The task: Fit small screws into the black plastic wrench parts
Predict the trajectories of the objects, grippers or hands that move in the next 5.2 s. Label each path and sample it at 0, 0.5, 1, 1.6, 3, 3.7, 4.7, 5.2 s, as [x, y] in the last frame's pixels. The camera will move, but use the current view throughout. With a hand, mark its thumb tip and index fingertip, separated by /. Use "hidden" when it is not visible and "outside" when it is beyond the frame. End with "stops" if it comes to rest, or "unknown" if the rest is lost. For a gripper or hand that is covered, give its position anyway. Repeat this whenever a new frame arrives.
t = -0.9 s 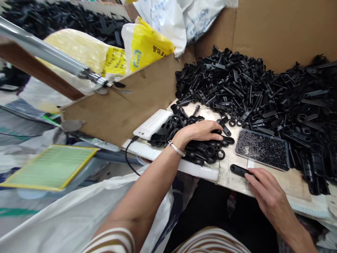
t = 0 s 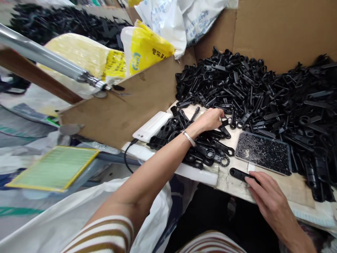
black plastic wrench part: [242, 176] [242, 175] [240, 176] [240, 177] [251, 181] stops
left hand: [218, 123]/[224, 119] [216, 106]/[221, 103] [223, 130]/[229, 132] [205, 133]/[208, 126] [248, 184]/[247, 185] [246, 186]/[247, 189] [244, 150]/[243, 159] [269, 152]/[272, 152]
right hand: [253, 188]/[245, 180] [254, 188]/[246, 179] [253, 189]/[246, 179] [253, 188]/[246, 175] [261, 186]/[257, 188] [264, 191]/[266, 199] [264, 155]/[262, 160] [270, 151]/[270, 154]

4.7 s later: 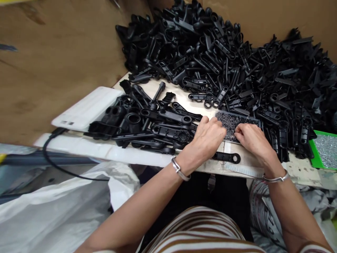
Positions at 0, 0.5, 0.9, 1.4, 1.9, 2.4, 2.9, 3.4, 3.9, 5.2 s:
small screw: hidden [245, 128] [243, 133] [242, 138] [240, 144] [241, 145] [243, 146] [244, 147] [240, 150] [240, 159]
left hand: [220, 130]/[219, 140] [243, 129]/[246, 129] [237, 130]/[241, 130] [231, 139]/[231, 134] [240, 146]/[238, 137] [242, 148]/[239, 138] [243, 149]/[239, 138] [242, 150]/[241, 141] [236, 152]/[241, 150] [227, 165]/[229, 163]
right hand: [239, 134]/[237, 138] [243, 128]/[244, 132] [256, 130]/[252, 129] [253, 133]/[250, 135] [241, 145]/[241, 143] [244, 146]/[243, 143] [246, 147]/[244, 145] [244, 148]/[243, 146] [242, 153]/[238, 155] [243, 161]/[241, 164]

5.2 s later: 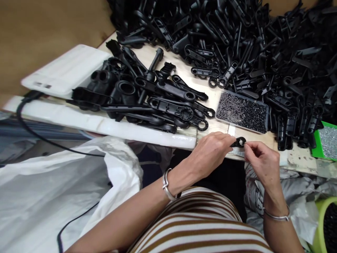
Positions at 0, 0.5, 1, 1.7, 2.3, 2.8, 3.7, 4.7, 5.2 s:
black plastic wrench part: [236, 143] [237, 145] [236, 143] [238, 138] [239, 148] [254, 149] hidden hidden hidden
black plastic wrench part: hidden hidden hidden hidden hidden hidden [197, 120] [226, 134] [239, 141]
left hand: [231, 149]/[232, 147] [233, 149]/[236, 147] [234, 150]/[235, 147] [231, 147]/[234, 149] [236, 151]/[243, 146] [244, 160]/[250, 152] [204, 125]/[203, 124] [216, 136]/[220, 131] [234, 148]/[233, 149]
right hand: [247, 146]/[244, 149] [240, 149]/[238, 150] [241, 143]/[240, 151] [243, 148]/[238, 151] [242, 147]/[249, 138] [257, 146]/[256, 134] [248, 115]/[243, 111] [233, 140]/[231, 130] [250, 143]/[246, 133]

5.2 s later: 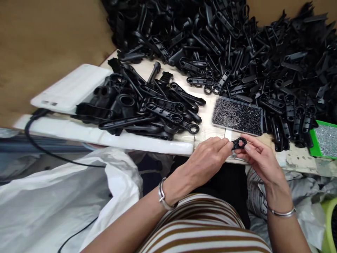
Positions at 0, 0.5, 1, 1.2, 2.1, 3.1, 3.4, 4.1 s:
black plastic wrench part: [235, 144] [236, 147] [237, 149] [237, 151] [233, 147] [228, 141] [224, 139] [224, 140]
left hand: [230, 152]/[229, 152] [230, 154]/[227, 156] [230, 157]/[229, 157] [229, 157]/[228, 159] [230, 152]/[226, 154] [222, 147]/[221, 152] [217, 141]/[217, 147] [225, 120]/[226, 126]
right hand: [245, 145]/[241, 136] [240, 148]/[239, 139] [239, 152]/[234, 142] [240, 156]/[232, 145] [241, 151]/[234, 141] [237, 145]/[235, 137] [253, 135]/[251, 133] [246, 124]/[247, 128]

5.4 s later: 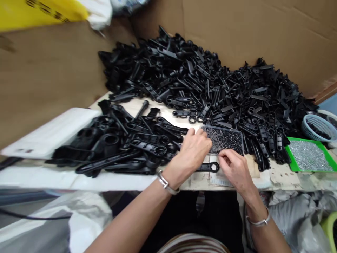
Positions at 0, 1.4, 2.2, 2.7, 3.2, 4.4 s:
small screw: hidden [226, 149] [215, 141] [218, 154] [219, 153] [224, 155]
left hand: [204, 143]/[203, 149] [204, 138]/[214, 140] [212, 140]/[218, 140] [219, 151]/[218, 149] [217, 155]/[217, 151] [224, 156]/[217, 149]
right hand: [224, 156]/[218, 161] [227, 150]/[225, 147] [214, 141]/[215, 141] [225, 155]/[225, 151] [221, 155]/[222, 154] [227, 156]/[229, 153]

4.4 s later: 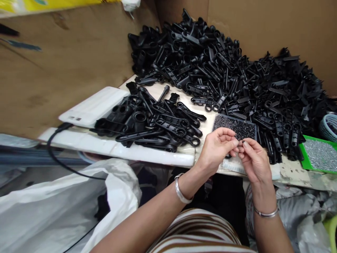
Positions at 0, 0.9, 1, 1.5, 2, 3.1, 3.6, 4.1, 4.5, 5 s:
small screw: [241, 143] [239, 145] [238, 145] [237, 146] [237, 147] [237, 152] stops
left hand: [241, 142]/[235, 136] [237, 145]/[235, 139] [236, 145]/[234, 138] [238, 145]/[233, 139] [236, 147]/[233, 139] [235, 153]/[234, 141] [234, 154]/[234, 142] [234, 155]/[234, 144] [236, 154]/[233, 145] [227, 157]/[232, 149]
right hand: [243, 143]/[244, 141] [238, 147]/[240, 143] [238, 147]/[239, 143] [238, 147]/[239, 145] [238, 149]/[238, 146] [238, 154]/[241, 151] [239, 155]/[241, 152] stops

